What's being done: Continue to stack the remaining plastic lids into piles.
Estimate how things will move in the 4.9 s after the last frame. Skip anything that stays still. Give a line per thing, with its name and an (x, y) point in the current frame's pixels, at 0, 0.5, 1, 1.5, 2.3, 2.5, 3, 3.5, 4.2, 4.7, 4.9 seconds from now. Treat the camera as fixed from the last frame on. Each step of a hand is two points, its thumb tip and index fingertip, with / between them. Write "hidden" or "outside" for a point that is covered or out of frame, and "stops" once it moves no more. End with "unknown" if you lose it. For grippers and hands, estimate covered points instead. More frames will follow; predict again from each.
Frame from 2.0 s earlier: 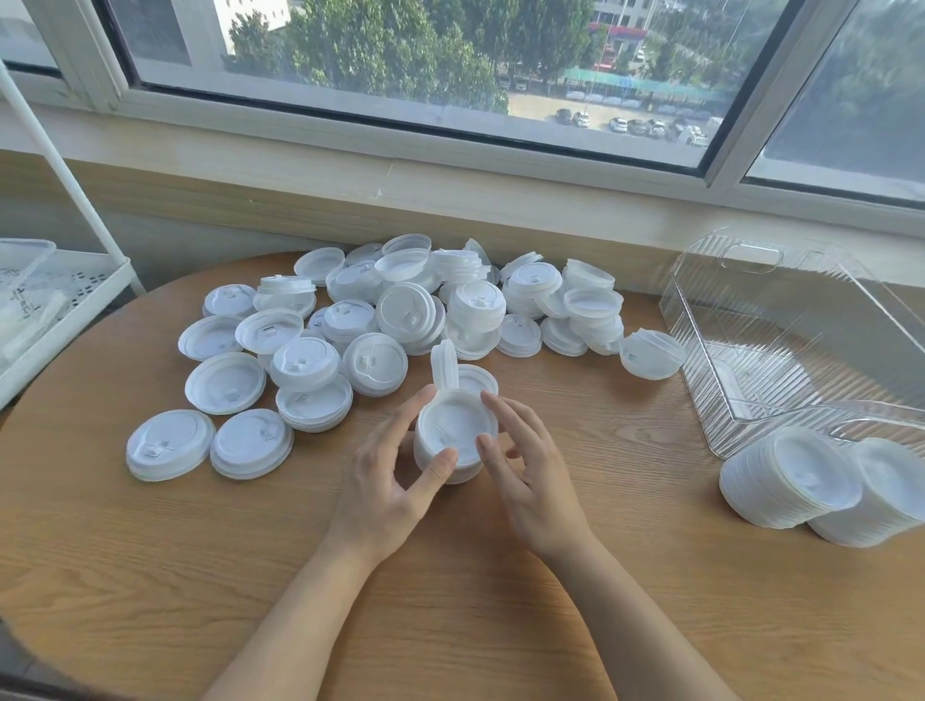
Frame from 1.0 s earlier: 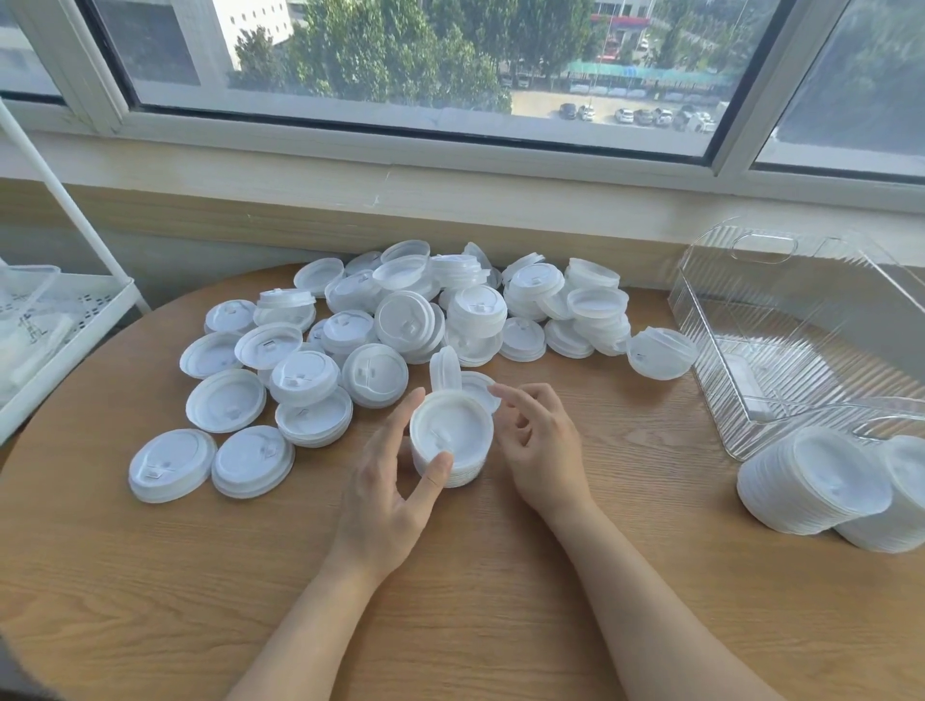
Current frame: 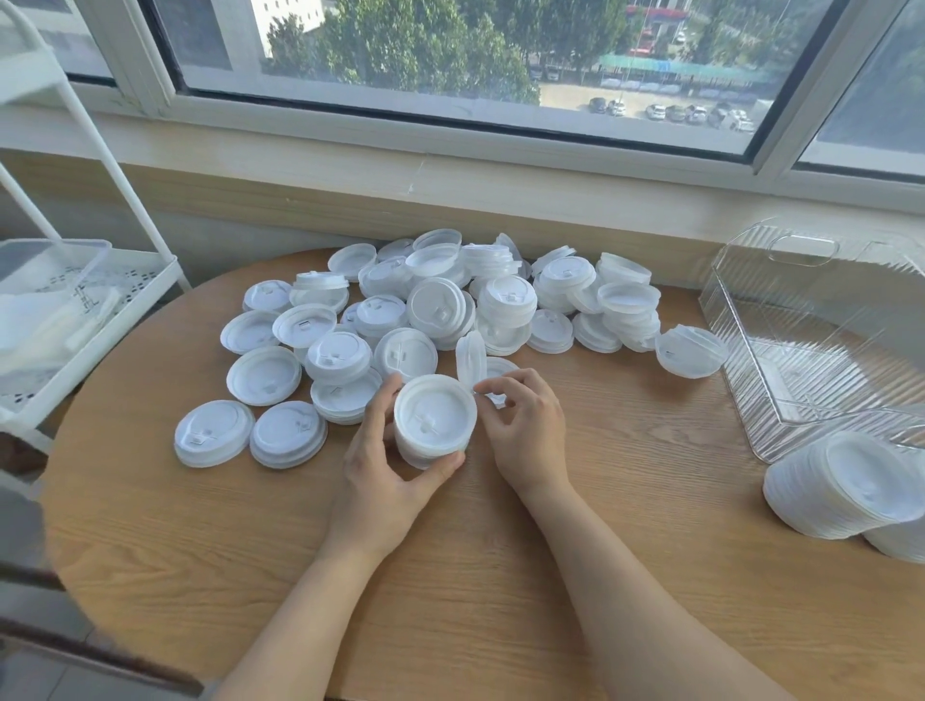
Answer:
tall stack of white lids: (434, 419) (449, 427) (452, 434) (453, 432) stops
white plastic lid: (471, 360) (484, 359) (451, 422) (451, 423) (451, 413) (453, 412) (452, 414) hidden hidden hidden hidden
white plastic lid: (497, 377) (497, 377) (497, 377) (497, 377) (497, 377) (491, 378) (504, 376) (461, 408) (453, 408) stops
left hand: (463, 462)/(401, 378) (475, 472)/(426, 386) (438, 440)/(414, 376) (447, 442)/(432, 386) (445, 437)/(425, 380) (459, 448)/(427, 379) (469, 457)/(425, 379) (474, 459)/(427, 377) (442, 432)/(424, 374) (451, 437)/(432, 389) (451, 437)/(432, 388)
right hand: (473, 397)/(474, 392) (514, 393)/(508, 395) (488, 430)/(490, 396) (486, 424)/(486, 374) (515, 406)/(506, 378) (508, 412)/(503, 391) (522, 407)/(516, 399) (489, 434)/(478, 427) (486, 412)/(484, 373) (481, 423)/(481, 388) (480, 424)/(481, 387)

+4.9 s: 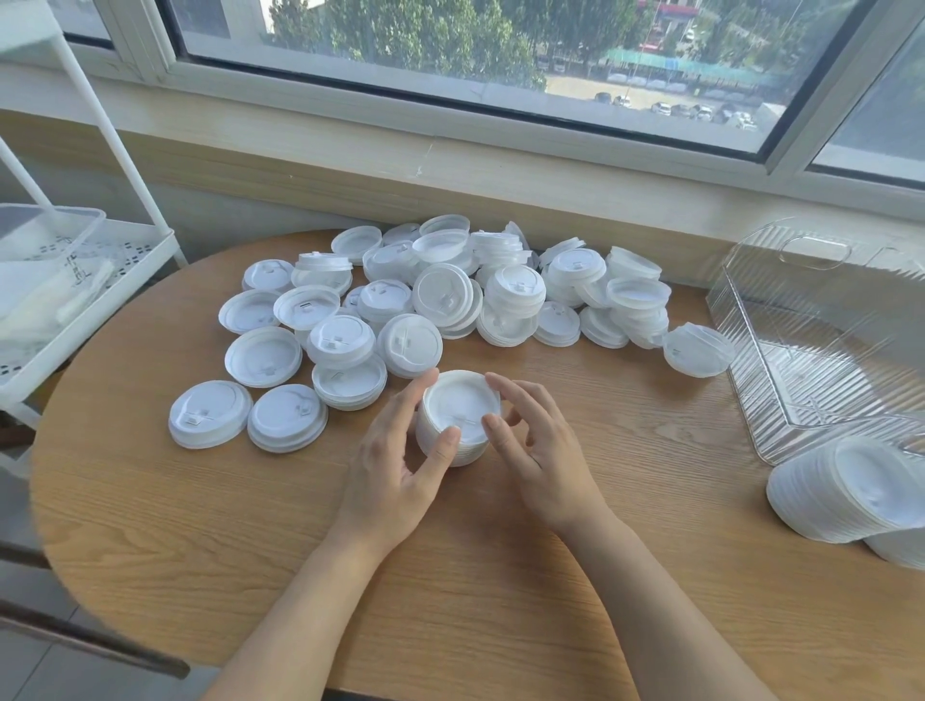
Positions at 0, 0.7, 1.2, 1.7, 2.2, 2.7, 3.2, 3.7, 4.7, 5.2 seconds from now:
tall stack of white lids: (458, 416) (471, 386) (472, 387) (476, 393) (480, 392) (479, 397) (476, 398) (466, 389) (467, 389) (468, 396)
white plastic lid: (461, 405) (474, 374) (473, 374) (478, 379) hidden hidden hidden hidden hidden hidden
white plastic lid: hidden (504, 330) (503, 328) (518, 339) (483, 379) (482, 387) (479, 388) (467, 380) stops
white plastic lid: hidden hidden hidden (537, 320) (537, 320) (537, 320) (537, 320) (537, 320) (537, 364) (522, 372)
left hand: (457, 428)/(438, 376) (486, 417)/(450, 346) (484, 421)/(448, 349) (492, 427)/(451, 347) (488, 422)/(445, 343) (474, 411)/(455, 356) (476, 412)/(455, 354) (487, 421)/(443, 346) (493, 426)/(448, 345) (496, 436)/(450, 350)
right hand: (487, 416)/(488, 377) (527, 349)/(524, 337) (528, 337)/(527, 336) (545, 376)/(540, 375) (520, 391)/(523, 348) (517, 391)/(513, 356) (510, 395)/(510, 359) (526, 355)/(563, 310) (514, 404)/(548, 319) (495, 412)/(549, 304)

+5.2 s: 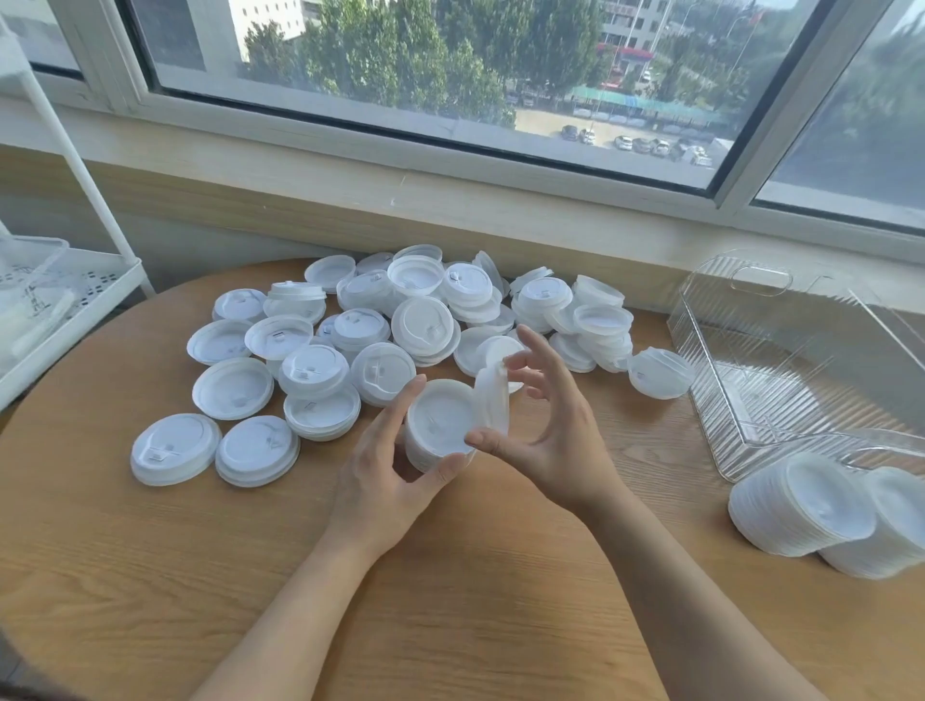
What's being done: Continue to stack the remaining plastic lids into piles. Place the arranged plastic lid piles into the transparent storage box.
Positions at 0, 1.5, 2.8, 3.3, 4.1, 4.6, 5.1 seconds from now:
tall stack of white lids: (441, 425) (441, 428) (735, 549) (871, 594) (859, 589) stops
white plastic lid: (493, 400) (442, 413) hidden hidden hidden hidden hidden
left hand: (469, 463)/(423, 379) (429, 428)/(428, 382) (727, 562)/(716, 506) (842, 613)/(818, 545) (803, 576)/(775, 503) (589, 474)/(574, 413) (506, 419)/(494, 372)
right hand: (467, 440)/(517, 334) (459, 408)/(454, 370) (709, 591)/(786, 513) (841, 630)/outside (865, 605)/outside (605, 500)/(657, 410) (513, 443)/(545, 373)

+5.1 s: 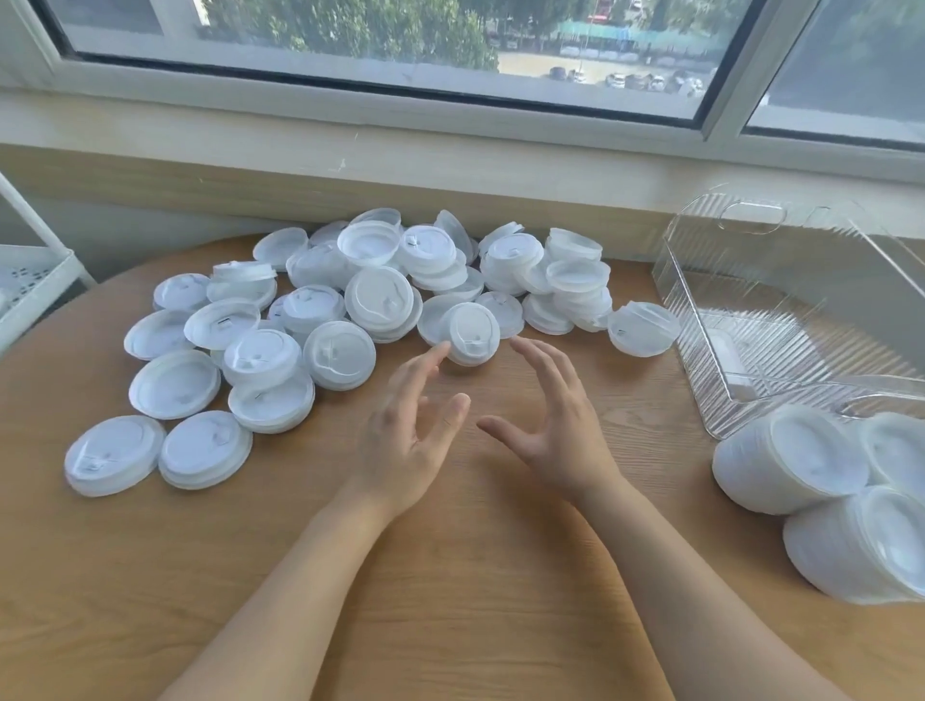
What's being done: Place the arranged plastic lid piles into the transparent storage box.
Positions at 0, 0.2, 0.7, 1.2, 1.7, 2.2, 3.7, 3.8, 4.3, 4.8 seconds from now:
short stack of white lids: (471, 334) (471, 334) (474, 337) (462, 391) (464, 451) (441, 460) (432, 417) (433, 417) (436, 421) (437, 425)
white plastic lid: (441, 319) (441, 319) (441, 319) (441, 319) (441, 319) (441, 319) (441, 319) (449, 323) (466, 329) (439, 418)
left hand: (465, 395)/(452, 344) (464, 388)/(452, 335) (453, 391)/(440, 329) (440, 410)/(428, 364) (443, 482)/(441, 442) (461, 490)/(414, 418) (454, 450)/(405, 373) (455, 450)/(406, 373) (457, 455)/(407, 372) (460, 459)/(408, 375)
right hand: (479, 419)/(511, 340) (475, 403)/(504, 329) (456, 353)/(486, 302) (450, 419)/(480, 349) (438, 492)/(469, 416) (434, 504)/(464, 439) (472, 353)/(464, 330) (472, 351)/(463, 334) (482, 356)/(482, 359) (471, 438)/(467, 438)

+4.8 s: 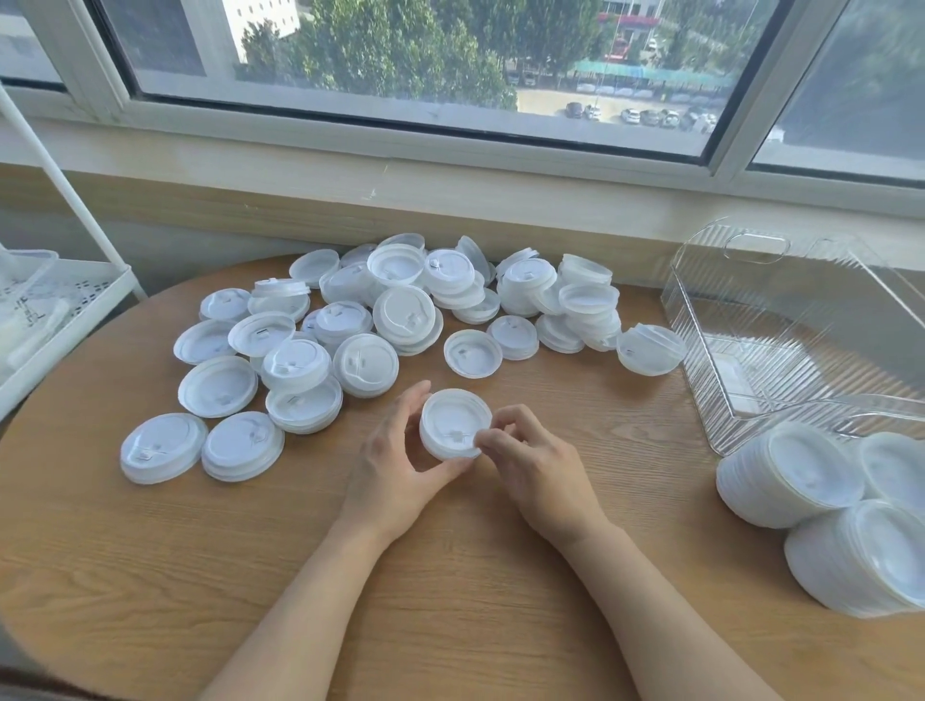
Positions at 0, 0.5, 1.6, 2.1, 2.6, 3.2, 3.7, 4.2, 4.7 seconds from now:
white plastic lid: (473, 354) (473, 354) (471, 353) (483, 363) (470, 383) (452, 418) (452, 422) (452, 421) (444, 416)
left hand: (475, 462)/(429, 384) (461, 448)/(431, 383) (468, 453)/(426, 382) (468, 452)/(425, 383) (471, 454)/(425, 381) (465, 438)/(426, 386) (462, 440)/(424, 400) (472, 446)/(425, 397) (466, 447)/(415, 387)
right hand: (485, 444)/(481, 444) (486, 428)/(482, 387) (492, 380)/(487, 370) (497, 381)/(497, 385) (491, 408)/(491, 413) (480, 422)/(482, 385) (478, 426)/(475, 397) (477, 426)/(475, 399) (503, 364)/(532, 329)

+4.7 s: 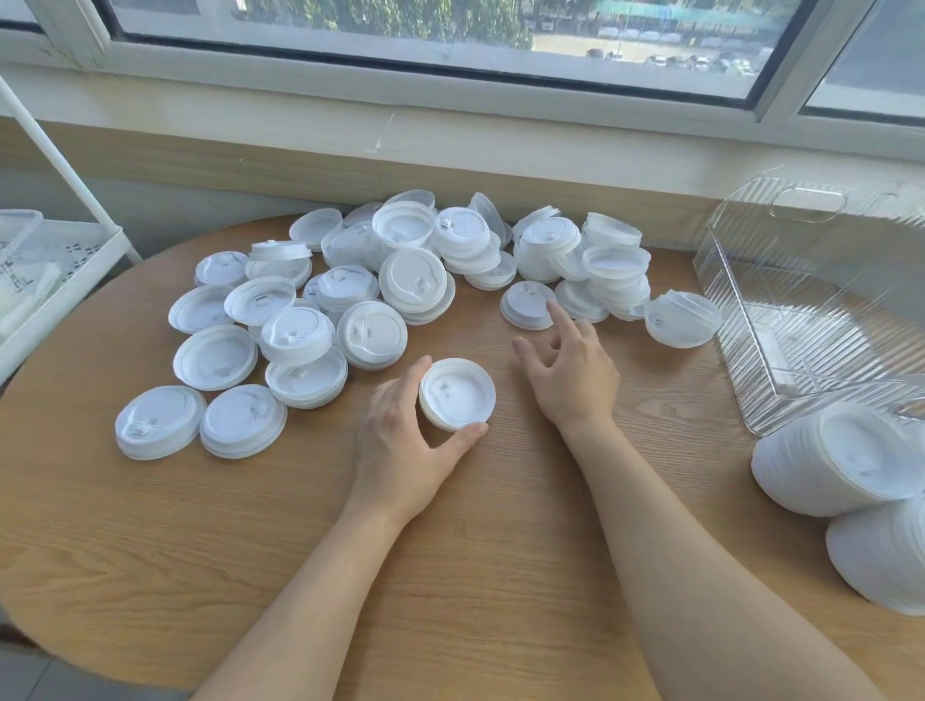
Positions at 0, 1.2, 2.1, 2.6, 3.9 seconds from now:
short stack of white lids: (457, 396) (461, 398) (470, 402) (481, 415) (491, 417)
white plastic lid: (457, 392) (461, 395) (470, 399) (481, 412) hidden
few nested white lids: (529, 305) (531, 390) (543, 419) (534, 400) (493, 415)
left hand: (480, 425)/(425, 360) (488, 431)/(433, 362) (495, 440)/(447, 363) (506, 458)/(465, 372) (496, 433)/(472, 374)
right hand: (521, 335)/(553, 296) (496, 412)/(547, 349) (530, 439)/(548, 361) (513, 414)/(512, 390) (509, 412)/(510, 380)

